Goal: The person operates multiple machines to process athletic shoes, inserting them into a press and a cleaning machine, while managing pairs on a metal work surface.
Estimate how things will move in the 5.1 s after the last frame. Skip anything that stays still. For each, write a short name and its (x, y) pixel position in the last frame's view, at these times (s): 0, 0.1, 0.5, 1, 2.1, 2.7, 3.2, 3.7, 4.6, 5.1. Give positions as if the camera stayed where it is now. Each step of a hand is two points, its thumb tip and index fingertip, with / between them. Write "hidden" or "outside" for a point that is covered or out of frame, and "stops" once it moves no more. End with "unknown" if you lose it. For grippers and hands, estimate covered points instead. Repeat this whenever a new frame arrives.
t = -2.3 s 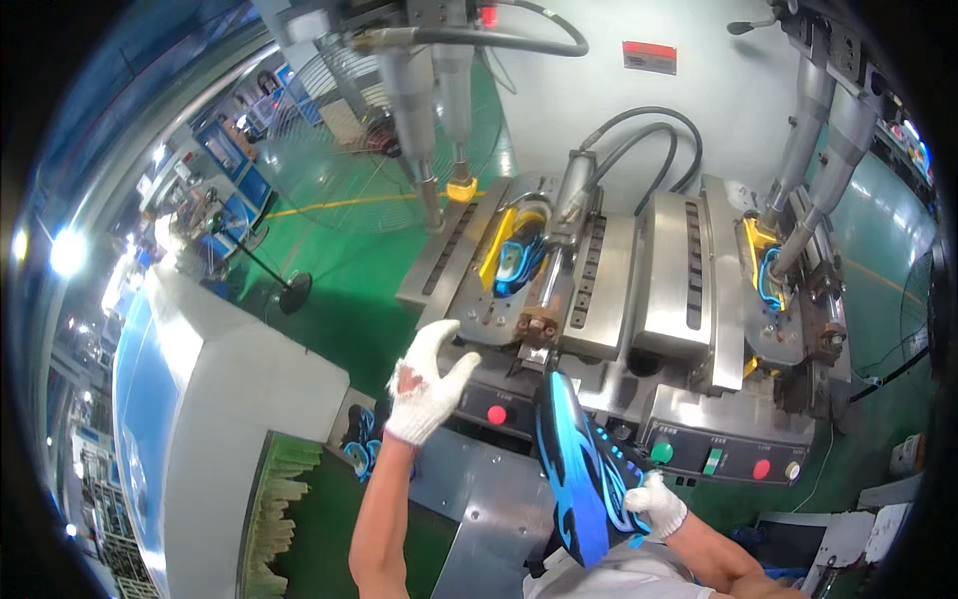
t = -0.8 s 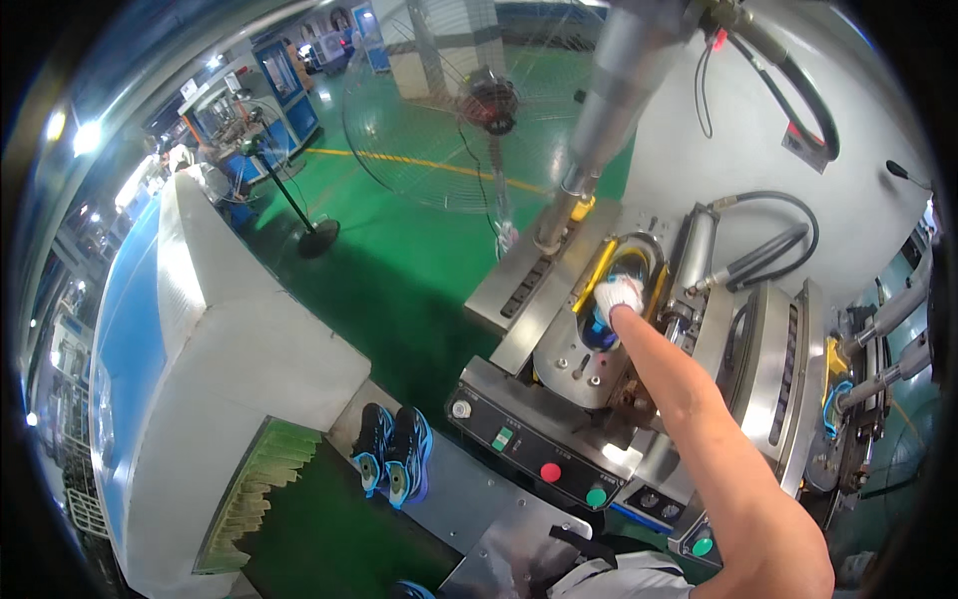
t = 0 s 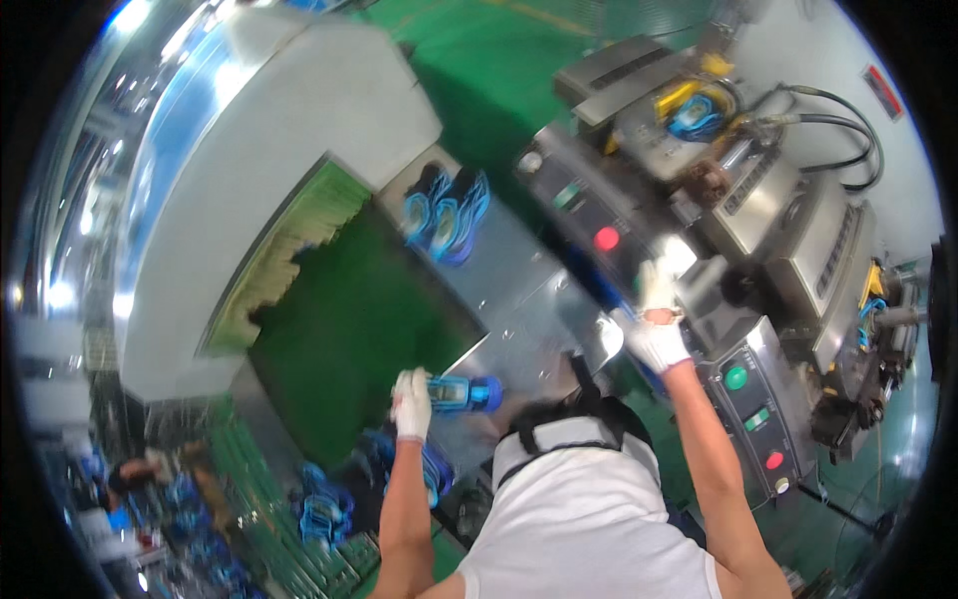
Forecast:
black and blue athletic shoe: (461, 394) (455, 400) (468, 413) (428, 424) (403, 427) stops
black and blue athletic shoe: (870, 323) (870, 323) (870, 323) (870, 323) (870, 323) (870, 323) (870, 323) (870, 323) (820, 293) (703, 342)
black and blue athletic shoe: hidden hidden hidden hidden hidden (345, 304) (540, 405) (710, 435) (793, 507) (889, 349)
left hand: (421, 382)/(425, 377) (409, 377)/(418, 382) (440, 386)/(438, 392) (453, 427)/(444, 426) (321, 240)/(320, 240) (395, 340)/(381, 317) (515, 366)/(528, 339) (741, 389)/(735, 380) (826, 300)/(818, 284) (683, 373)/(667, 331)
right hand: (619, 313)/(648, 266) (616, 340)/(643, 289) (624, 441)/(641, 405) (625, 417)/(639, 383) (659, 498)/(672, 497) (517, 404)/(544, 372) (533, 436)/(564, 385) (719, 503)/(741, 423) (708, 523)/(708, 516) (844, 339)/(840, 341)

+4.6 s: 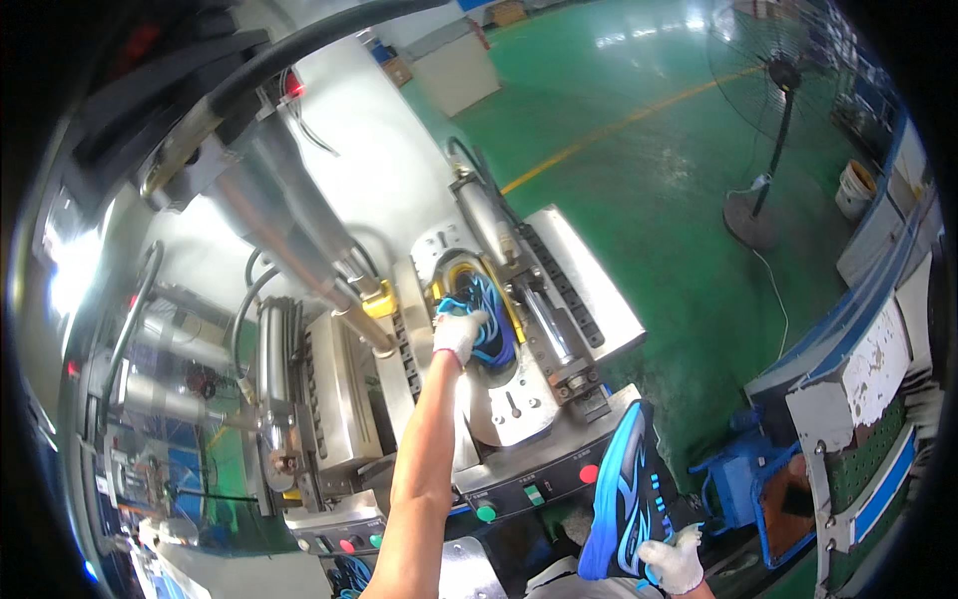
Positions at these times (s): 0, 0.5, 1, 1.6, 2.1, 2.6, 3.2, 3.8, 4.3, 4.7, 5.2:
black and blue athletic shoe: (482, 319) (444, 525) outside outside outside outside hidden hidden hidden hidden hidden
black and blue athletic shoe: (635, 497) (449, 354) (448, 352) (189, 480) stops
left hand: (486, 317)/(473, 319) (446, 563)/(427, 548) outside outside outside outside outside outside outside outside outside
right hand: (637, 552)/(647, 533) (496, 340)/(513, 326) (490, 304)/(501, 289) (521, 497)/(477, 467) outside outside unknown

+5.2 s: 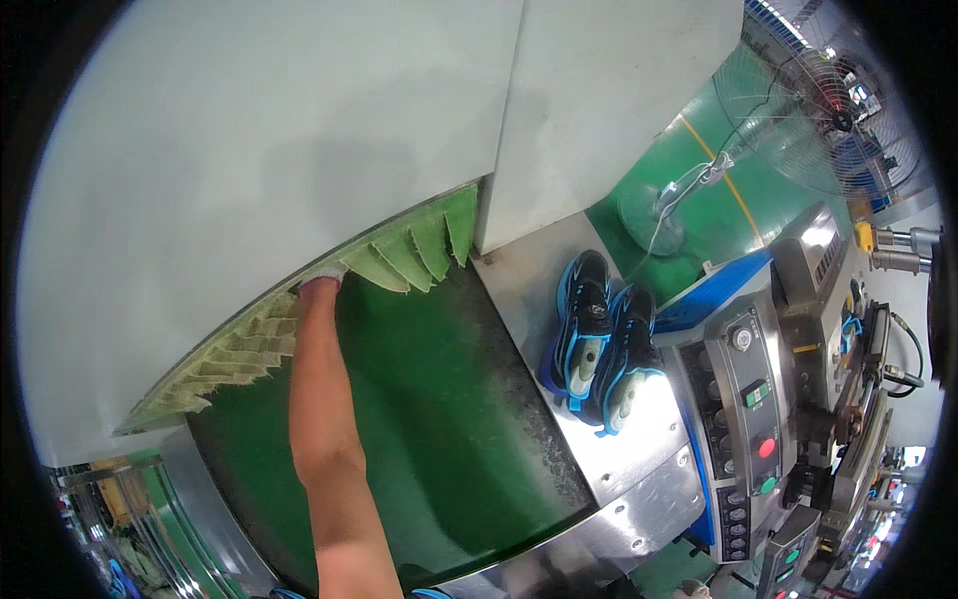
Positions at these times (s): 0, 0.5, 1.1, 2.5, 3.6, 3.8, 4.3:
black and blue athletic shoe: (850, 332) (850, 332) (850, 332) (682, 495) (471, 595) outside outside
black and blue athletic shoe: hidden (448, 441) (735, 577) (866, 328) (867, 346) stops
black and blue athletic shoe: hidden hidden (216, 412) (216, 412) (216, 412) (216, 412) (213, 387)
left hand: (343, 239)/(328, 231) (441, 430)/(440, 416) (792, 558)/(827, 532) (678, 518)/(654, 504) outside outside/(459, 598) (208, 374)/(185, 365)
right hand: (676, 592)/(686, 583) (647, 579)/(652, 564) (729, 591)/(721, 568) (856, 316)/(856, 314) (743, 475)/(766, 439) (731, 469)/(755, 431) (698, 560)/(724, 537)

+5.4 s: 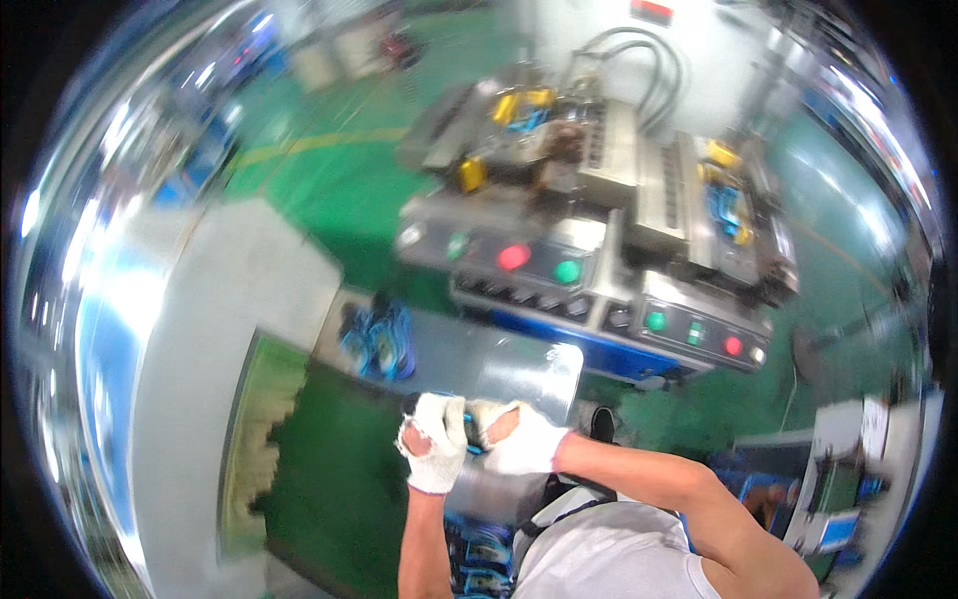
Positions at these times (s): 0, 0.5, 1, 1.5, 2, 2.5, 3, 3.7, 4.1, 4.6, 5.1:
black and blue athletic shoe: (726, 208) (726, 208) (688, 204) (676, 235) (514, 453) (465, 504) stops
black and blue athletic shoe: (467, 428) (747, 337) (785, 365) (752, 231) (715, 204) (740, 193) stops
left hand: (456, 403)/(454, 411) (722, 240)/(717, 206) (705, 206)/(685, 192) (672, 250)/(666, 230) (523, 462)/(483, 470) (490, 513)/(460, 526) (397, 496)/(373, 496) (297, 489)/(291, 492) (284, 489)/(266, 498) (287, 498)/(278, 506) (316, 496)/(310, 496)
right hand: (482, 454)/(474, 425) (749, 368)/(735, 352) (780, 404)/(786, 390) (760, 246)/(759, 243) (706, 194)/(717, 192) (640, 280)/(648, 235) (628, 319)/(623, 273) (650, 398)/(675, 366) (625, 391)/(637, 361) (635, 403)/(641, 385) (575, 420)/(580, 389)

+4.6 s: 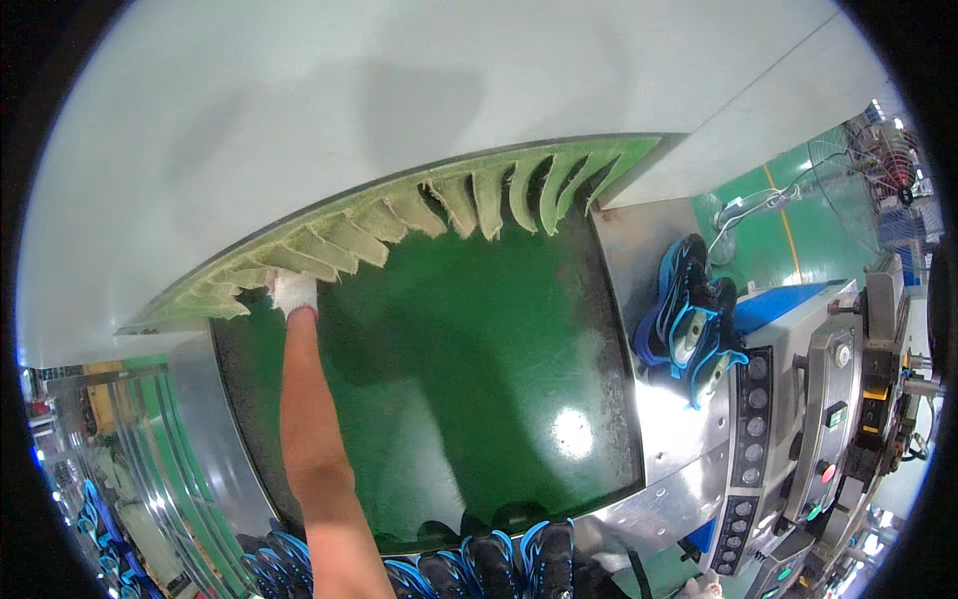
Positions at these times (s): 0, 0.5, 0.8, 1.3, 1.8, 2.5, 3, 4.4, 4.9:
black and blue athletic shoe: (908, 426) (908, 426) (908, 426) (908, 426) (908, 426) (908, 426) (879, 376) (637, 487) (589, 529)
black and blue athletic shoe: hidden (417, 413) (484, 467) (813, 560) (826, 590) (832, 577) (811, 569) (901, 381) (891, 394)
left hand: (307, 263)/(285, 258) (390, 398)/(377, 382) (468, 437)/(458, 422) (780, 569)/(779, 560) (879, 489)/(896, 474) (872, 455)/(885, 438) (863, 381)/(878, 346) (631, 505)/(616, 491) (610, 537)/(589, 528)
right hand: (690, 583)/(701, 573) (672, 567)/(693, 544) (651, 584)/(672, 551) (727, 571)/(761, 535) outside/(807, 578) (804, 596)/(807, 582) outside (903, 353)/(899, 354) (781, 483)/(816, 461)

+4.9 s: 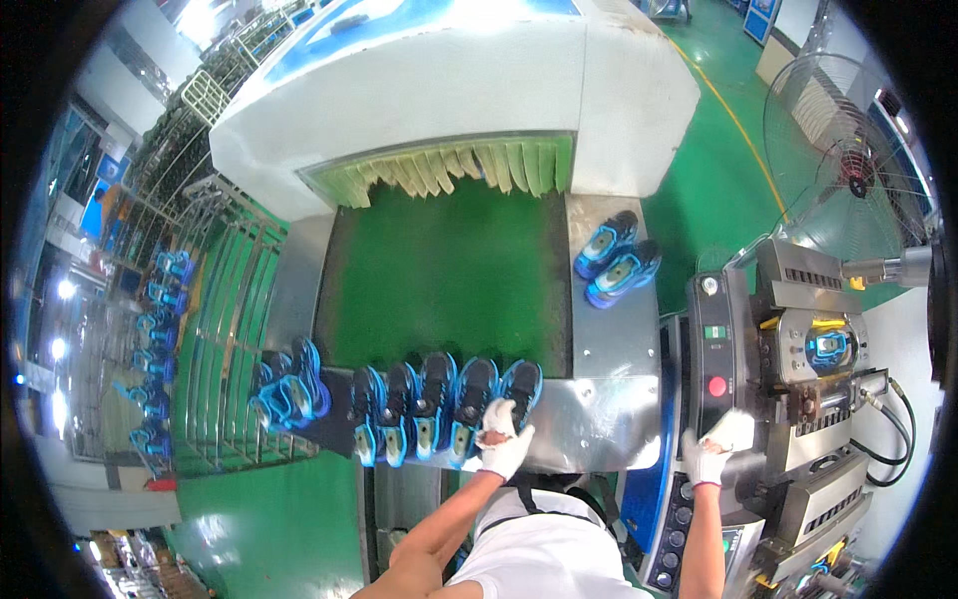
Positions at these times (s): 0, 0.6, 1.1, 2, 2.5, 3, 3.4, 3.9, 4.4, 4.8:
black and blue athletic shoe: (828, 562) (828, 562) (828, 562) (828, 562) (828, 562) (828, 562) (780, 555) (783, 576) (629, 485) (538, 438)
black and blue athletic shoe: hidden hidden hidden (432, 258) (527, 370) (654, 573) outside outside (769, 543) (774, 540)
left hand: (530, 428)/(510, 404) (466, 221)/(476, 211) (391, 173)/(379, 170) (414, 246)/(411, 238) (530, 309)/(536, 316) (723, 591)/(748, 594) (777, 556)/(789, 525) (775, 560)/(781, 547) (557, 474)/(548, 447) (531, 430)/(501, 402)
right hand: (709, 429)/(744, 404) (631, 535)/(663, 520) (593, 594)/(608, 598) (584, 532)/(606, 523) (552, 436)/(595, 411) (658, 584)/(674, 568) outside outside (780, 525)/(776, 533) (784, 539)/(787, 544)

